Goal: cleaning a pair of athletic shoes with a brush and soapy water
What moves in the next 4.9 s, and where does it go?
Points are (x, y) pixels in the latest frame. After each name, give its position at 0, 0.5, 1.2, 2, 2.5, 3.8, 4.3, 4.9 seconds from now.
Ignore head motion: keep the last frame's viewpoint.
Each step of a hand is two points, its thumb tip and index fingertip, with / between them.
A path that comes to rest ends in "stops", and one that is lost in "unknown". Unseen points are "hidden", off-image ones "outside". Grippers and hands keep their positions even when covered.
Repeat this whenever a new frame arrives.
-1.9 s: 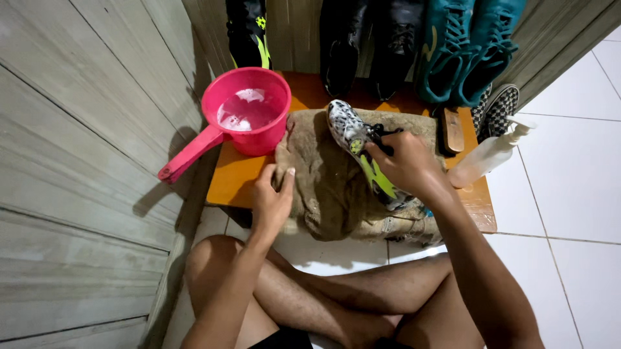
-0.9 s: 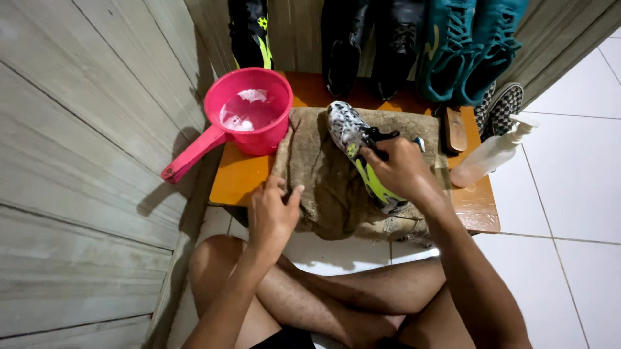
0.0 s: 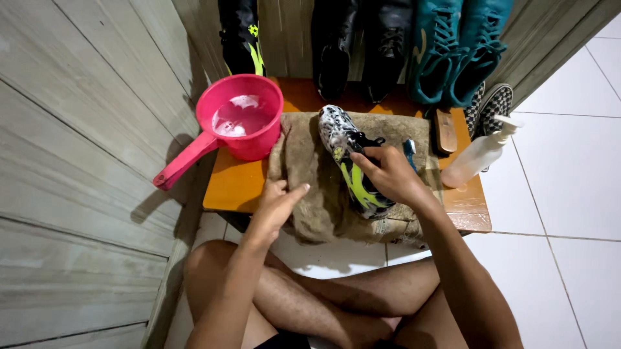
black and neon yellow athletic shoe: (355, 161) (357, 161) (375, 185) (371, 176) (364, 179) (353, 143) (353, 142) (348, 158)
brown towel: (337, 184) (340, 186) (343, 185) (343, 188) (341, 189) (333, 174) (327, 182) (359, 198)
blue toothbrush: (410, 160) (410, 160) (410, 160) (410, 160) (410, 160) (410, 160) (410, 160) (407, 138)
left hand: (316, 188)/(300, 186) (332, 163)/(336, 149) (333, 162)/(334, 138) (319, 181)/(318, 165) (321, 160)/(323, 140) (327, 195)/(328, 172) (306, 189)/(304, 172) (314, 159)/(311, 152)
right hand: (359, 156)/(359, 160) (357, 158)/(352, 168) (374, 183)/(368, 189) (369, 177)/(366, 171) (371, 193)/(356, 197) (344, 176)/(345, 185) (341, 179)/(347, 179) (421, 156)/(431, 158)

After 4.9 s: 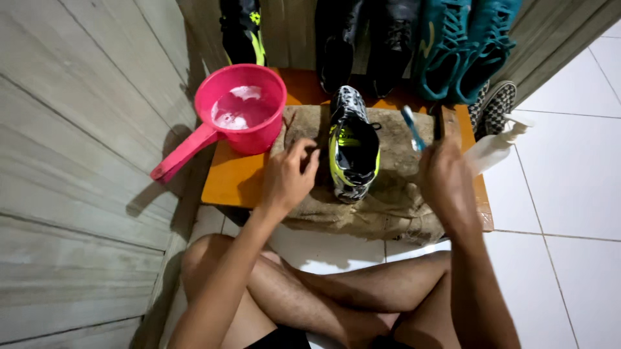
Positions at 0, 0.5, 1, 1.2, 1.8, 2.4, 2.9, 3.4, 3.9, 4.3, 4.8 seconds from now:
black and neon yellow athletic shoe: (353, 143) (353, 143) (353, 143) (353, 143) (353, 143) (349, 137) (347, 164) (341, 158) (346, 160) (343, 156) (342, 154)
blue toothbrush: (416, 136) (245, 89) (235, 105) (229, 87) (257, 99) (410, 152) (411, 180) (353, 183) (352, 182) (366, 177) (373, 176)
left hand: (317, 154)/(314, 146) (307, 150)/(303, 147) (301, 150)/(300, 147) (306, 151)/(304, 146) (310, 153)/(310, 147) (388, 186)/(364, 177) (317, 170)/(328, 167) (301, 170)/(298, 164) (297, 155)/(298, 139) (293, 150)/(293, 133) (292, 149)/(290, 135)
right hand: (426, 153)/(435, 156) (264, 98)/(268, 93) (260, 108)/(276, 111) (262, 99)/(270, 100) (285, 104)/(285, 103) (414, 162)/(400, 159) (410, 187)/(402, 181) (351, 196)/(352, 190) (354, 193)/(355, 188) (371, 183)/(368, 189) (369, 190)/(368, 187)

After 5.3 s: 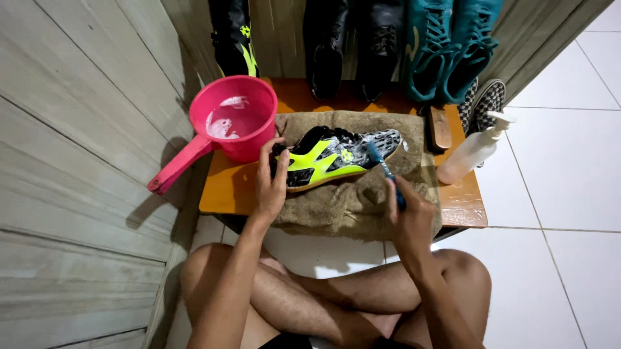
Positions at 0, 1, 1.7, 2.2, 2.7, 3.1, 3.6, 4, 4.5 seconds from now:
blue toothbrush: (386, 173) (382, 177) (403, 162) (386, 172) (387, 173) (383, 175) (370, 175) (357, 167) (366, 171)
right hand: (378, 187)/(378, 188) (385, 184)/(385, 182) (395, 174)/(392, 179) (383, 182)/(379, 184) (395, 173)/(392, 175) (387, 178)/(384, 179) (372, 181)/(371, 180) (358, 177)/(362, 176) (362, 187)/(363, 185)

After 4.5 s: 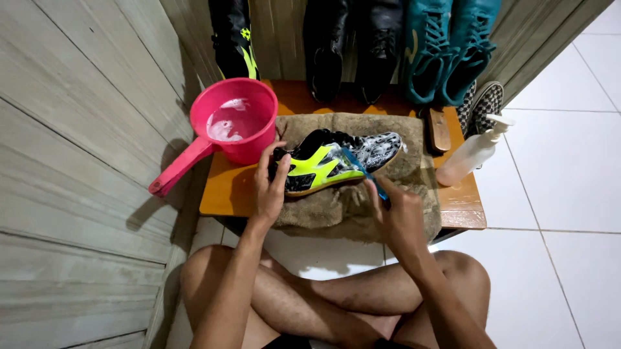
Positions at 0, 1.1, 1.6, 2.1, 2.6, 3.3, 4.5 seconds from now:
blue toothbrush: (365, 173) (370, 178) (371, 181) (385, 185) (386, 188) (415, 155) (400, 173)
right hand: (361, 188)/(362, 186) (377, 183)/(377, 183) (371, 194)/(371, 194) (382, 195)/(385, 194) (386, 199)/(385, 196) (416, 157)/(417, 156) (397, 185)/(396, 181)

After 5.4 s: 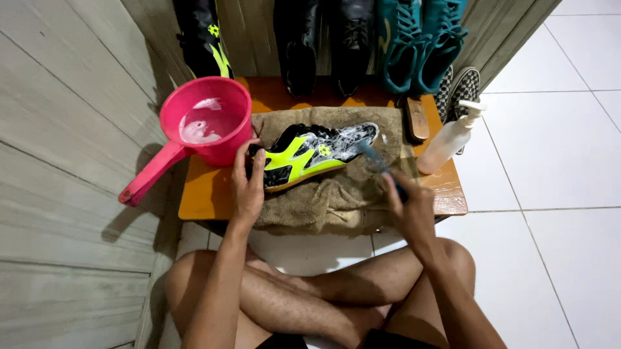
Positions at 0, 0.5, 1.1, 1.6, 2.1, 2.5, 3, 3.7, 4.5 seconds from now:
blue toothbrush: (382, 170) (360, 172) (362, 173) (375, 164) (336, 176) (305, 181) (286, 185) (290, 195) (305, 197)
right hand: (376, 182)/(374, 177) (359, 182)/(357, 179) (364, 179)/(364, 179) (375, 172)/(374, 173) (330, 193)/(332, 190) (309, 194)/(312, 191) (290, 197)/(295, 194) (301, 205)/(302, 202) (313, 213)/(313, 205)

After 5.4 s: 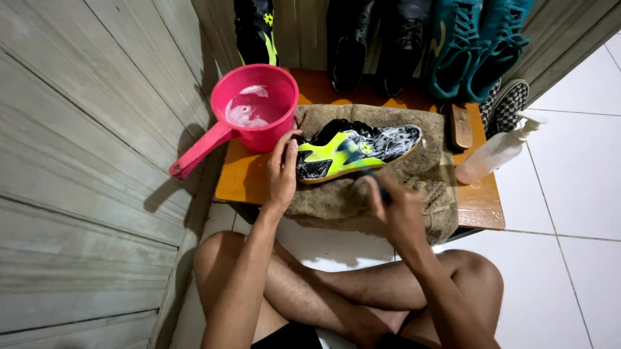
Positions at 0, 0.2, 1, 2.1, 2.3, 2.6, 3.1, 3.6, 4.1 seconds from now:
blue toothbrush: (366, 170) (373, 153) (373, 176) (383, 183) (403, 176) (422, 175) (425, 174) (418, 182) (427, 170)
right hand: (371, 180)/(371, 179) (367, 168)/(369, 170) (373, 193)/(373, 192) (389, 196)/(387, 190) (397, 190)/(396, 181) (423, 183)/(423, 178) (419, 186)/(417, 184) (414, 195)/(413, 193) (416, 181)/(413, 182)

